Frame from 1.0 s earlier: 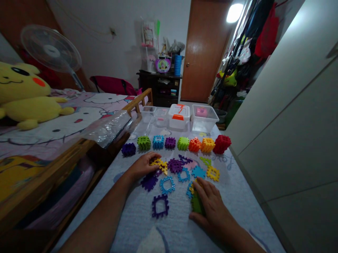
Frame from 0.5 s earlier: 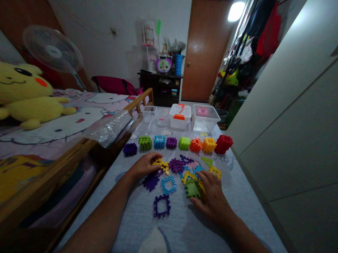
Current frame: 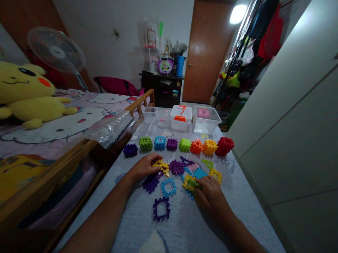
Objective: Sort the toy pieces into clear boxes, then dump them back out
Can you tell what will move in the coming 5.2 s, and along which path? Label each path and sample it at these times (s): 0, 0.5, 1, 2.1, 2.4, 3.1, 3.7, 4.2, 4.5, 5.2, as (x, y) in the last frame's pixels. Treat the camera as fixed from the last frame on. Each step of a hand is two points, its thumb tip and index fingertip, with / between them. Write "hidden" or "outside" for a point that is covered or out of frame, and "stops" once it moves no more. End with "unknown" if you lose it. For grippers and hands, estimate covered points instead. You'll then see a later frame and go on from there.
green solid square tile: (193, 183) (196, 181) (192, 177) (178, 174) (145, 142) stops
yellow window square tile: (188, 183) (189, 184) (189, 184) (189, 184) (189, 184) (189, 184) (189, 184) (189, 183) (193, 179) (199, 173)
left hand: (161, 168)/(163, 160) (161, 168)/(164, 160) (162, 170)/(164, 160) (176, 182)/(181, 168) (146, 149)/(148, 139) (145, 145)/(148, 136) (163, 169)/(164, 161) (156, 162)/(155, 160) stops
right hand: (198, 188)/(193, 182) (198, 185)/(197, 171) (194, 182)/(191, 165) (214, 167)/(212, 162) (213, 167)/(211, 162) (212, 167)/(210, 164) (216, 171)/(213, 172) (190, 191)/(189, 181) (195, 184)/(192, 174) (201, 174)/(200, 163)

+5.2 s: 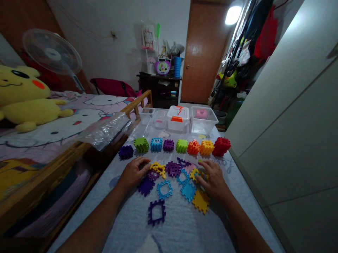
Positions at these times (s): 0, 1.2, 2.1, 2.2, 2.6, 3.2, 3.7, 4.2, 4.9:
yellow window square tile: (196, 174) (211, 175) (211, 176) (211, 176) (215, 153) (207, 143) stops
yellow square frame tile: hidden (211, 177) (210, 178) (210, 178) (215, 155) (207, 145) stops
yellow solid square tile: (201, 201) (201, 201) (201, 201) (201, 201) (201, 201) (201, 201) (198, 199) (194, 183) (190, 180)
left hand: (151, 164)/(151, 163) (151, 165)/(151, 163) (151, 166)/(151, 164) (151, 166)/(151, 163) (150, 166)/(150, 163) (151, 166)/(151, 164) (153, 170)/(153, 165) (152, 168)/(153, 165) (154, 171)/(155, 160)
right hand: (198, 175)/(197, 164) (213, 181)/(209, 169) (211, 181)/(208, 170) (212, 181)/(208, 171) (215, 159)/(211, 148) (211, 148)/(205, 141) (200, 210)/(198, 194) (196, 181)/(191, 183) (193, 187)/(187, 174)

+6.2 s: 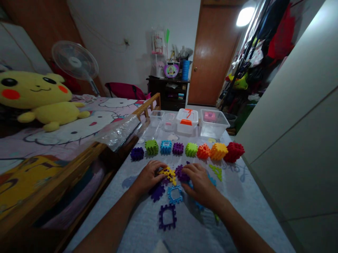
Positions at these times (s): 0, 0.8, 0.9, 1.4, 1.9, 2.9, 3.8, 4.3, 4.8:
yellow triangle tile: (166, 171) (172, 177) (172, 178) (172, 180) (173, 176) (174, 173) (222, 146) stops
yellow triangle tile: (172, 177) (177, 179) (176, 181) (174, 182) (176, 178) (176, 174) (223, 147) stops
left hand: (166, 176)/(167, 168) (170, 181)/(174, 170) (169, 180)/(173, 171) (169, 180)/(173, 176) (170, 177)/(171, 176) (170, 177)/(172, 174) (168, 177)/(171, 168) stops
right hand: (184, 184)/(179, 174) (176, 182)/(180, 184) (174, 186)/(178, 187) (172, 192)/(176, 188) (179, 182)/(179, 183) (181, 180)/(178, 185) (227, 151)/(225, 149) stops

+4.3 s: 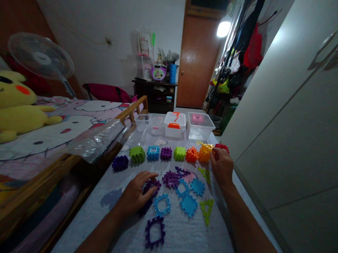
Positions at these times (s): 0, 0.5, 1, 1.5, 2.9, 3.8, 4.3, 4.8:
left hand: (156, 186)/(159, 176) (156, 187)/(158, 177) (156, 187)/(158, 177) (155, 187)/(158, 178) (155, 188)/(158, 178) (154, 185)/(155, 176) (145, 178)/(149, 176) (147, 178)/(149, 175)
right hand: (212, 153)/(210, 151) (212, 154)/(210, 152) (213, 153)/(212, 150) (213, 153)/(211, 150) (214, 157)/(211, 151) (212, 160)/(209, 162) (207, 179)/(204, 171) (215, 176)/(208, 177)

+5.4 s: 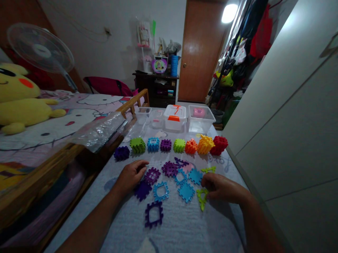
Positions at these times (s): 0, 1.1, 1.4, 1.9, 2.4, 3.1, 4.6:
lime green triangle tile: (202, 197) (202, 172) (200, 173) (209, 171) stops
right hand: (212, 196)/(205, 190) (207, 170)/(202, 160) (205, 177)/(194, 168) (214, 172)/(210, 164) (213, 176)/(206, 169) (213, 167)/(212, 166) (211, 174)/(209, 167)

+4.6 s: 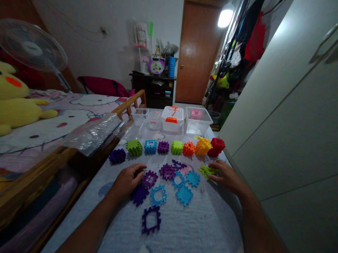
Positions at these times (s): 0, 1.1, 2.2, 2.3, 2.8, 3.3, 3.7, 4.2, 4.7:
lime green triangle tile: (208, 171) (206, 173) (208, 174) (207, 174) (202, 170) (177, 146) stops
lime green triangle tile: (206, 172) (205, 173) (207, 175) (206, 175) (201, 169) (176, 145) stops
right hand: (209, 176)/(207, 169) (214, 174)/(209, 173) (217, 174)/(214, 175) (217, 175)/(214, 175) (212, 173)/(212, 174) (183, 154)/(182, 155) (182, 149)/(181, 150) (189, 154)/(187, 156) (187, 176)/(186, 166)

